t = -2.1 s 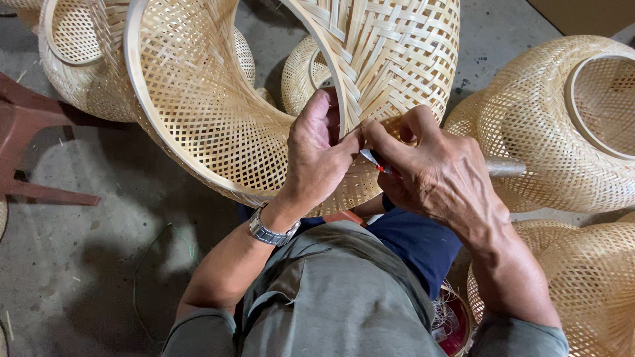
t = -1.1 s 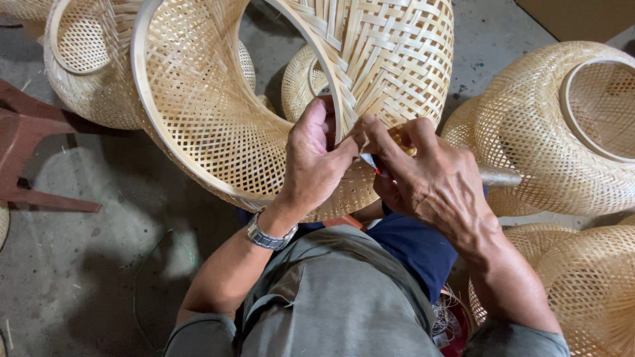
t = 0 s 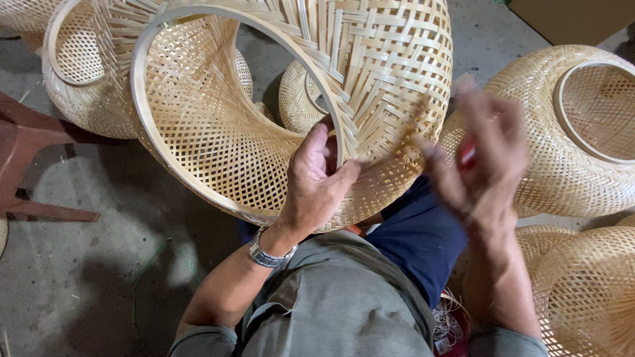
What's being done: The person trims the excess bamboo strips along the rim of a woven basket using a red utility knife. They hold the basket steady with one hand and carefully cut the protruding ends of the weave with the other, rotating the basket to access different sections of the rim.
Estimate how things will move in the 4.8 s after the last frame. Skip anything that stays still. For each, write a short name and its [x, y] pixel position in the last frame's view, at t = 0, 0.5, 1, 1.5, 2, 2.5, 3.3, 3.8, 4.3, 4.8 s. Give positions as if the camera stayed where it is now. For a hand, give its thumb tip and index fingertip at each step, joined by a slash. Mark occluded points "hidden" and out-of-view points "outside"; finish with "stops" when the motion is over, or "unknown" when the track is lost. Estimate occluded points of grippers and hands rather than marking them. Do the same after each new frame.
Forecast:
large woven bamboo basket: [278, 99] [298, 107] [286, 90] [240, 63] [236, 75] [255, 75] [276, 76] [252, 71] [241, 79] [239, 78]
knife with red-wrapped blade: [466, 157] [485, 129] [479, 155] [400, 156] [439, 128] [436, 121] [451, 154] [413, 169] [400, 158] [402, 155]
left hand: [359, 161]/[353, 114] [353, 133]/[341, 94] [384, 116]/[368, 91] [347, 129]/[339, 95] [352, 152]/[343, 134] [326, 166]/[312, 119] [337, 103]/[327, 130] [339, 115]/[334, 126] [343, 132]/[335, 132] [343, 134]/[336, 130]
right hand: [416, 141]/[450, 91] [442, 150]/[472, 59] [437, 167]/[477, 79] [371, 167]/[404, 96] [395, 135]/[446, 69] [380, 143]/[450, 55] [427, 148]/[458, 107] [406, 175]/[423, 139] [397, 164]/[417, 173] [397, 161]/[411, 168]

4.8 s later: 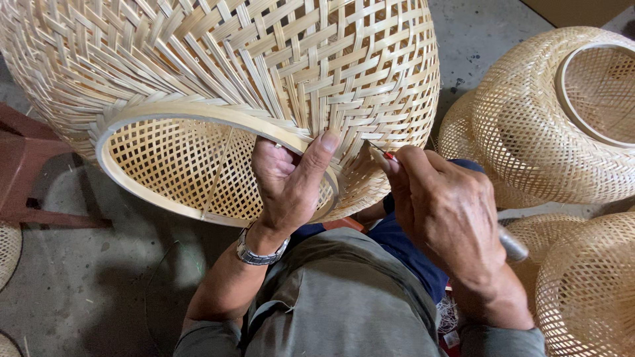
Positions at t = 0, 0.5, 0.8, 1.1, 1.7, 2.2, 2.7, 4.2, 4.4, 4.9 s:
large woven bamboo basket: [223, 89] [228, 87] [232, 87] [236, 88] [203, 65] [207, 73] [241, 65] [288, 77] [279, 94] [265, 106]
knife with red-wrapped blade: [392, 158] [405, 180] [411, 176] [413, 173] [430, 132] [396, 143] [404, 149] [452, 109] [432, 133] [408, 144]
left hand: [331, 140]/[324, 135] [330, 140]/[323, 131] [329, 141]/[326, 123] [334, 140]/[336, 126] [318, 112]/[304, 116] [334, 134]/[333, 109] [355, 139]/[342, 138] [141, 139]/[175, 113] [153, 144]/[179, 124] [152, 155]/[173, 137]
right hand: [387, 164]/[402, 171] [377, 167]/[383, 138] [376, 166]/[376, 140] [380, 166]/[379, 142] [403, 117]/[420, 86] [374, 127]/[382, 95] [396, 131]/[388, 125] [442, 107]/[435, 94] [410, 133]/[428, 86] [377, 150]/[413, 92]

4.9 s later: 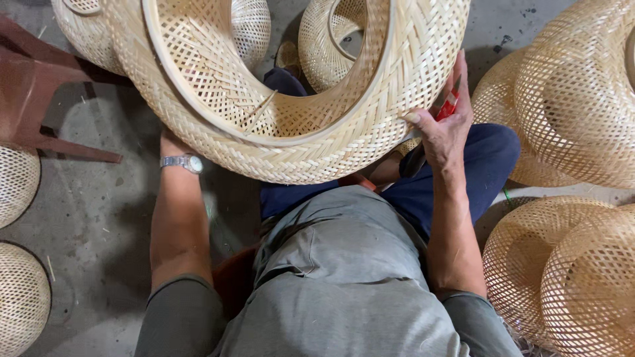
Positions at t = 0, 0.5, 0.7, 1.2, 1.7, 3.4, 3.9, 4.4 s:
large woven bamboo basket: [288, 55] [279, 48] [273, 48] [265, 45] [264, 31] hidden hidden [282, 2]
knife with red-wrapped blade: [444, 112] [439, 125] [435, 126] [429, 135] [398, 152] [399, 129] [395, 125] [426, 118]
left hand: [165, 100]/[186, 82] [45, 42]/[57, 30] [297, 96]/[294, 88] [298, 42]/[299, 63] outside unknown
right hand: [410, 115]/[460, 51] [399, 131]/[456, 66] [395, 134]/[451, 67] [384, 145]/[441, 76] [357, 159]/[401, 103] [367, 134]/[377, 92] [366, 131]/[378, 96] [388, 103]/[437, 50]

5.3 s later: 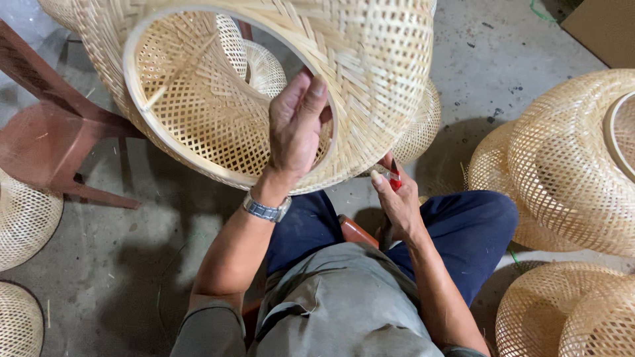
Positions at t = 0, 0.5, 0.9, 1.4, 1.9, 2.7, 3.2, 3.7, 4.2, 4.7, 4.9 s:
large woven bamboo basket: [258, 69] [264, 71] [283, 75] [293, 82] [273, 73] [261, 74] [250, 66] [249, 63] [249, 66] [243, 68] [237, 67]
knife with red-wrapped blade: [394, 183] [441, 194] [417, 201] [389, 198] [421, 169] [419, 147] [427, 214] [410, 156] [412, 141] [412, 208] [421, 211]
left hand: [320, 85]/[337, 77] [337, 101]/[338, 73] [340, 130]/[330, 97] [351, 132]/[345, 110] [358, 132]/[344, 120] [366, 142]/[345, 120] [343, 119]/[314, 89] [339, 113]/[311, 87] [345, 118]/[312, 86] [343, 116]/[308, 87] [330, 112]/[299, 83]
right hand: [375, 176]/[380, 149] [457, 167]/[449, 140] [381, 189]/[405, 139] [372, 196]/[392, 138] [409, 174]/[444, 125] [408, 149]/[435, 111] [471, 135]/[492, 106] [396, 159]/[445, 109] [394, 141]/[435, 95] [446, 133]/[473, 98] [444, 133]/[465, 95]

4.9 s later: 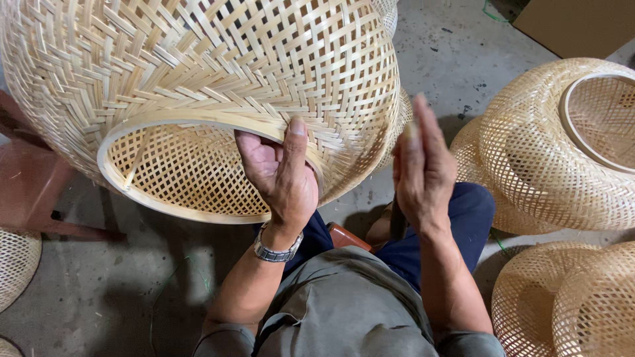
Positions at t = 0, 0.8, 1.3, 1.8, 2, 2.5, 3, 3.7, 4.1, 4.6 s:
large woven bamboo basket: [200, 97] [207, 96] [202, 97] [217, 94] [221, 92] [215, 94] [244, 97] [263, 106] [238, 119] [227, 121]
knife with red-wrapped blade: [398, 213] [384, 175] [379, 171] [408, 136] [419, 126] [418, 131] [428, 142] [437, 175] [397, 210] [414, 225]
left hand: [297, 129]/[264, 105] [298, 145]/[267, 119] [291, 154]/[265, 129] [234, 114]/[237, 98] [242, 136]/[238, 113] [246, 142]/[241, 116] [208, 98]/[225, 65] [262, 83]/[266, 59] [285, 92]/[266, 45] [301, 129]/[255, 82]
right hand: [409, 136]/[423, 99] [353, 166]/[362, 94] [347, 169]/[355, 96] [373, 120]/[373, 73] [388, 112]/[386, 58] [384, 116]/[383, 50] [391, 128]/[428, 81] [406, 159]/[439, 120] [371, 197]/[400, 161] [389, 207]/[404, 169]

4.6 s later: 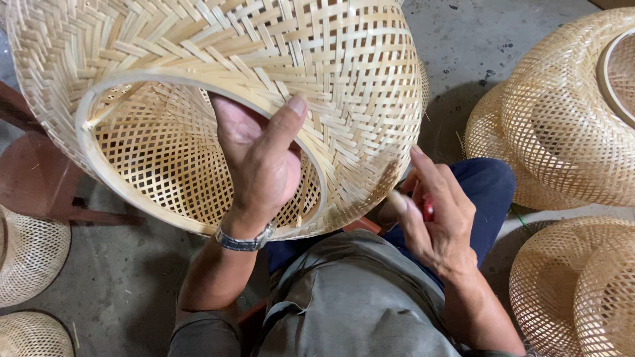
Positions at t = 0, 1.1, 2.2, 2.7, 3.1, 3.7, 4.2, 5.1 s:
large woven bamboo basket: [218, 104] [228, 100] [229, 100] [226, 104] [223, 104] [261, 105] [257, 95] [251, 80]
knife with red-wrapped blade: [427, 210] [375, 202] [411, 199] [408, 198] [408, 193] [428, 179] [422, 195] [428, 182]
left hand: [299, 109]/[247, 58] [313, 135]/[265, 88] [318, 139]/[273, 98] [335, 139]/[300, 114] [334, 143]/[299, 111] [285, 67]/[270, 30] [296, 89]/[279, 40] [273, 107]/[256, 55]
right hand: [399, 191]/[416, 150] [344, 219]/[365, 150] [365, 184]/[383, 149] [363, 184]/[380, 149] [357, 186]/[379, 146] [381, 175]/[404, 131] [379, 205]/[408, 107] [395, 189]/[414, 104]

